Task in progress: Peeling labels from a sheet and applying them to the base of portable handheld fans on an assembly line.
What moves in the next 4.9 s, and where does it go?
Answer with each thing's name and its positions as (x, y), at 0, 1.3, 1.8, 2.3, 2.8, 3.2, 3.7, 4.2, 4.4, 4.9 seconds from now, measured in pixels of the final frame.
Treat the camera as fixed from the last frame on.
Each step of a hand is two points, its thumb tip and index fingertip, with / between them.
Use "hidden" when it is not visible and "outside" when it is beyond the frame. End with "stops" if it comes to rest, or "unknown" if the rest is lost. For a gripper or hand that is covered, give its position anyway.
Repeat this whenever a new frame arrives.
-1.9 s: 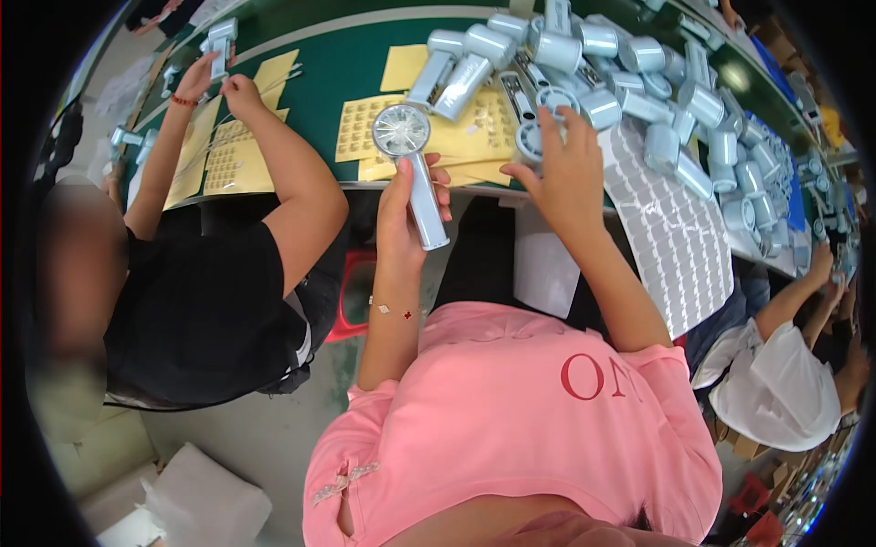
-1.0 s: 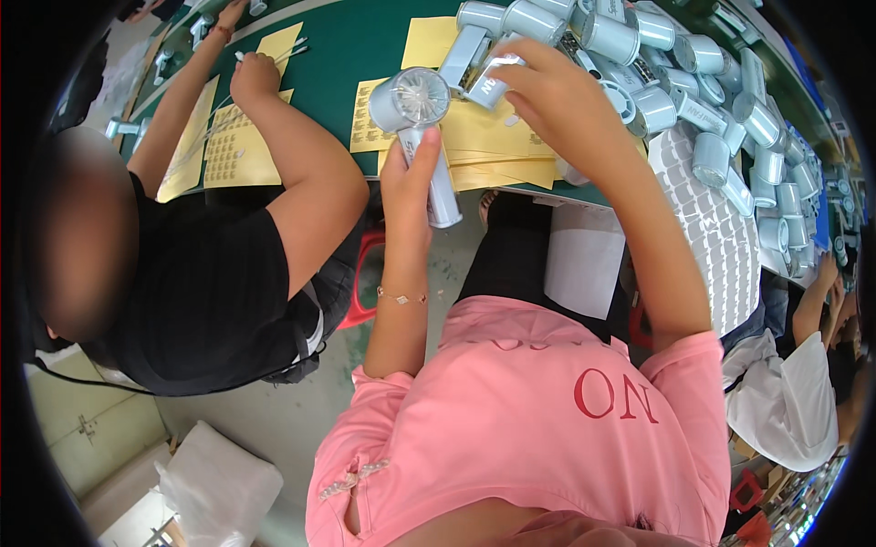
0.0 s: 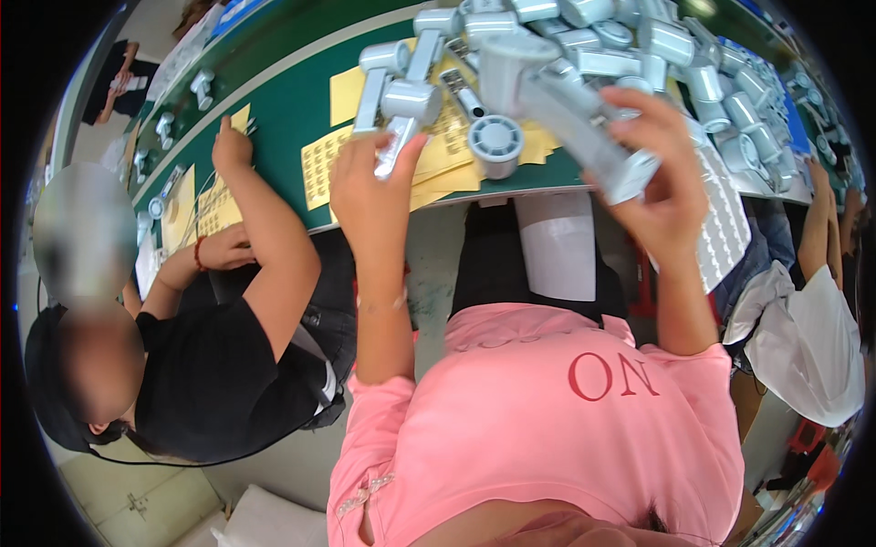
light blue handheld fan: (404, 123) (388, 161) stops
light blue handheld fan: (561, 109) (504, 184) (463, 182) (433, 149) (432, 148) (415, 141) (451, 167) (459, 171) stops
gray oval label: hidden hidden hidden hidden (613, 227) (602, 222) (508, 243) (499, 236) (502, 239) (505, 240)
left hand: (432, 143)/(400, 142) (461, 157)/(527, 167) (420, 159)/(486, 163) (380, 142)/(449, 120) (459, 148)/(436, 123) (379, 146)/(429, 117) (422, 139)/(465, 139) (425, 143)/(474, 144) (422, 145)/(471, 147) (418, 143)/(466, 150)
right hand: (600, 168)/(595, 120) (594, 151)/(583, 143) (590, 153)/(585, 146) (629, 141)/(627, 135) (621, 226)/(623, 217) (604, 235)/(606, 225) (522, 248)/(520, 233) (516, 244)/(514, 231) (518, 247)/(516, 233) (521, 250)/(519, 237)

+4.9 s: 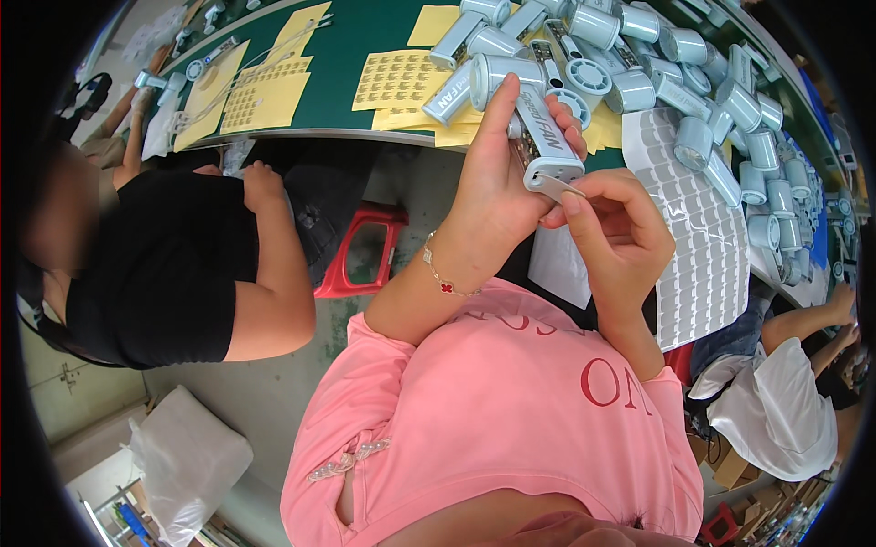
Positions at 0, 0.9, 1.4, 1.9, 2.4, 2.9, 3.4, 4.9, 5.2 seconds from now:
light blue handheld fan: (530, 120) (521, 116) (534, 117) (561, 118) (536, 95) outside outside outside outside
light blue handheld fan: hidden hidden hidden hidden hidden outside outside (528, 25) (527, 27)
gray oval label: (556, 186) (551, 189) (552, 189) (554, 189) (534, 206) hidden hidden hidden hidden
left hand: (503, 75)/(544, 99) (509, 85)/(552, 104) (507, 86)/(551, 106) (501, 86)/(540, 99) (502, 95)/(533, 110) (432, 27)/(396, 23) (442, 54)/(419, 32) (318, 4)/outside outside/(441, 6)
right hand: (566, 202)/(571, 187) (562, 205)/(570, 192) (561, 205)/(573, 195) (555, 199)/(589, 172) (538, 207)/(564, 152) outside outside (525, 66)/(540, 12) (455, 99)/(477, 29)

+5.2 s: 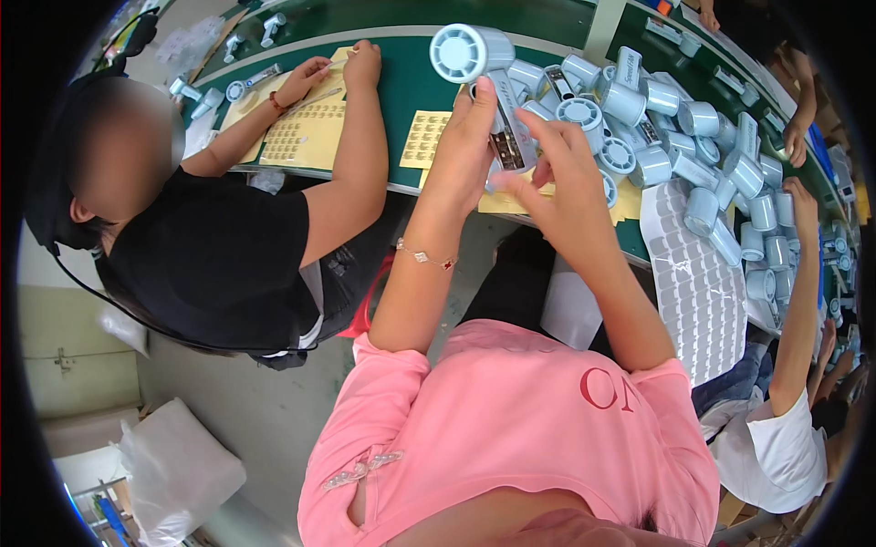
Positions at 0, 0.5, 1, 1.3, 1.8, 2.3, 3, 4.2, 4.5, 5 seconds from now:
light blue handheld fan: (517, 146) (517, 146) (517, 146) (517, 146) (517, 146) (517, 146) (526, 150) (558, 89) stops
light blue handheld fan: (493, 96) (463, 124) (418, 88) (290, 74) stops
light blue handheld fan: (572, 108) (572, 108) (569, 104) (592, 107) (564, 152) (425, 160) (429, 174) (471, 162) (474, 165) (447, 178)
left hand: (477, 75)/(499, 82) (483, 100)/(501, 111) (433, 90)/(399, 90) (518, 133)/(495, 80) (548, 162)/(538, 103) (400, 152)/(455, 137) (418, 156)/(455, 163) (480, 146)/(488, 153) (482, 151)/(487, 162) (451, 165)/(455, 175)
right hand: (510, 178)/(533, 114) (537, 148)/(499, 145) (563, 140)/(583, 92) (598, 179)/(616, 124) (549, 176)/(551, 103) (521, 227)/(530, 204) (537, 164)/(510, 146) (549, 164)/(548, 161) (544, 160)/(547, 155) (493, 155)/(495, 156)

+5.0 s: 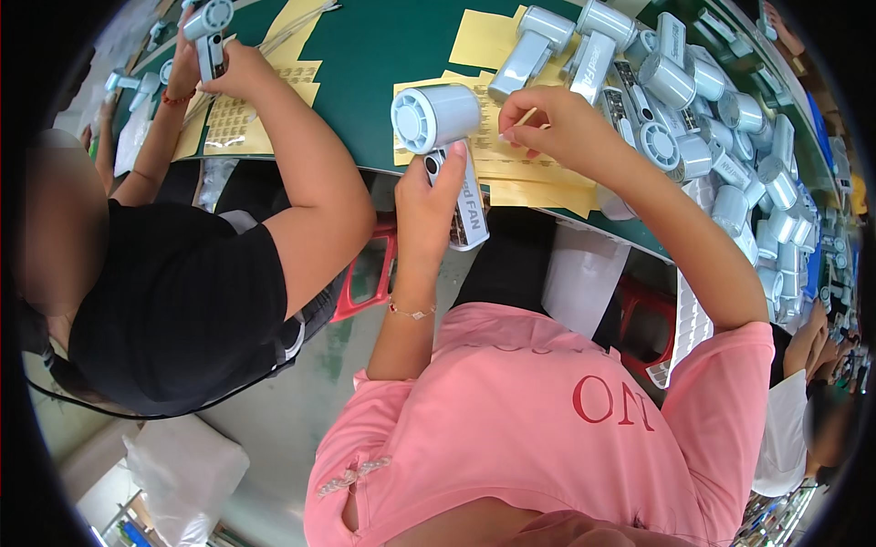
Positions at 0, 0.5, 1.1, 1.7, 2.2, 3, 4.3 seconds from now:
light blue handheld fan: (449, 161) (449, 164) (449, 161) (487, 162) (499, 181) (545, 210) (503, 139)
small white applicator strip: (521, 120) (492, 140) (497, 160) (533, 256) (564, 305) (552, 296) (530, 310)
small clear printed label: hidden (483, 143) (487, 161) (518, 261) (553, 310) (539, 295) hidden
left hand: (455, 145)/(454, 152) (457, 148)/(452, 149) (450, 138)/(460, 148) (438, 128)/(514, 143) (464, 161)/(523, 170) (553, 174)/(557, 176) (497, 96)/(485, 105)
right hand: (508, 131)/(509, 130) (500, 139)/(500, 137) (507, 159)/(510, 156) (551, 257)/(544, 245) (578, 301)/(574, 294) (565, 290)/(561, 283) (555, 302)/(558, 299)

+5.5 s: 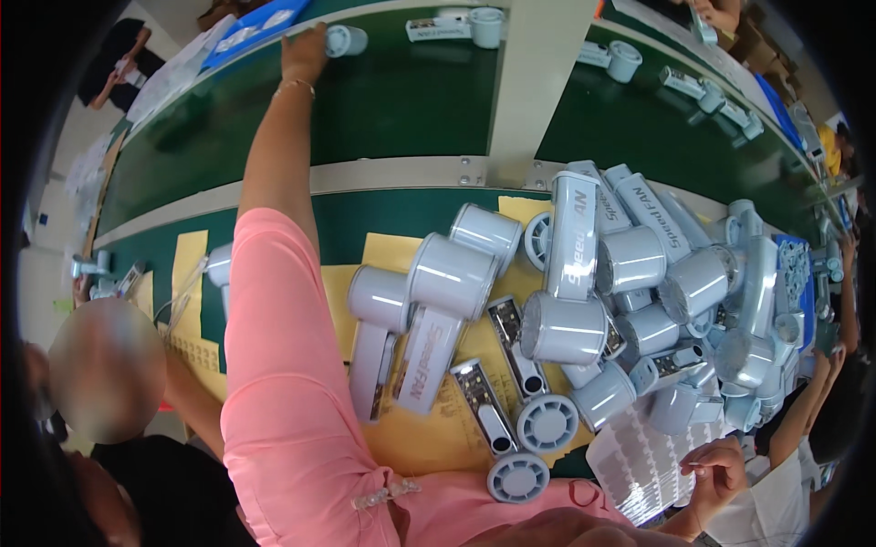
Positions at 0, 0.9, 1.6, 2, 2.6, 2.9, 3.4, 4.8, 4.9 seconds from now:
light blue handheld fan: (339, 41) (279, 439) (304, 438) (292, 469) outside outside outside hidden hidden
light blue handheld fan: (458, 26) hidden hidden hidden hidden hidden hidden (391, 30) (387, 31)
small white applicator strip: hidden hidden hidden (384, 492) outside outside outside (699, 476) hidden
small clear printed label: hidden hidden hidden (375, 493) outside outside outside hidden hidden
left hand: (326, 49)/(319, 31) (257, 416)/(311, 390) (313, 416)/(338, 402) (263, 443)/(330, 413) (283, 503)/(377, 500) (283, 502)/(375, 502) (278, 506)/(375, 504) (368, 42)/(368, 20) (367, 45)/(362, 23)
right hand: (698, 464)/(700, 460) (384, 431)/(388, 422) (374, 405)/(378, 399) (389, 498)/(387, 488) outside outside outside (704, 474)/(706, 470) (701, 471)/(703, 468)

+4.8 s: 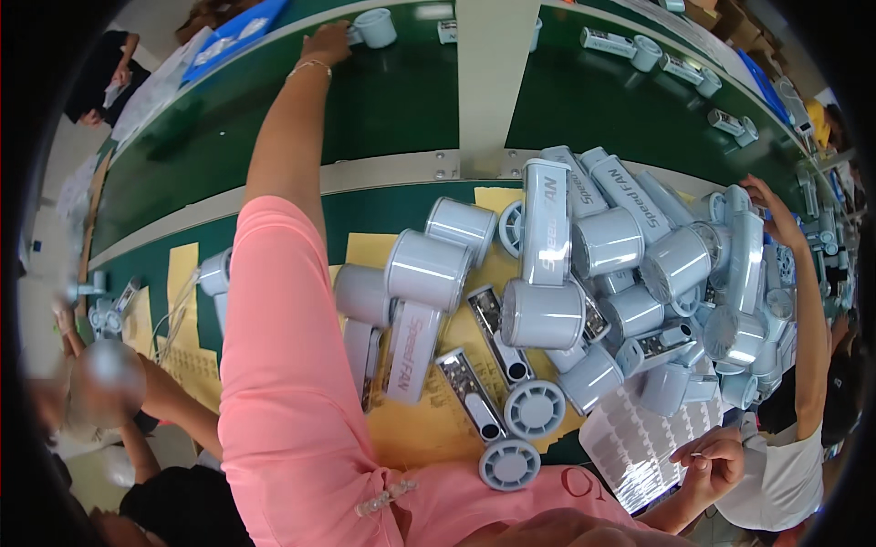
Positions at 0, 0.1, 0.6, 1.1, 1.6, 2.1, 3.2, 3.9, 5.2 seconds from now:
light blue handheld fan: (364, 30) (360, 32) (248, 331) (299, 444) (306, 447) (340, 516) (358, 530) (339, 521) (204, 349)
light blue handheld fan: (450, 31) (450, 31) hidden hidden hidden hidden hidden hidden (389, 20)
small white applicator strip: (695, 457) hidden hidden hidden hidden outside outside outside (697, 449)
small clear printed label: hidden hidden hidden hidden hidden outside outside (382, 538) hidden
left hand: (342, 44)/(341, 22) (341, 47)/(335, 26) (151, 288)/(193, 256) (305, 434)/(317, 415) (298, 442)/(327, 413) (285, 503)/(363, 492) (299, 519)/(382, 513) (286, 508)/(356, 482) (381, 36)/(381, 17)
right hand: (700, 455)/(703, 451) (697, 452)/(700, 449) (496, 513)/(494, 506) (358, 411)/(360, 402) (358, 451)/(357, 444) outside outside outside (698, 449)/(702, 446)

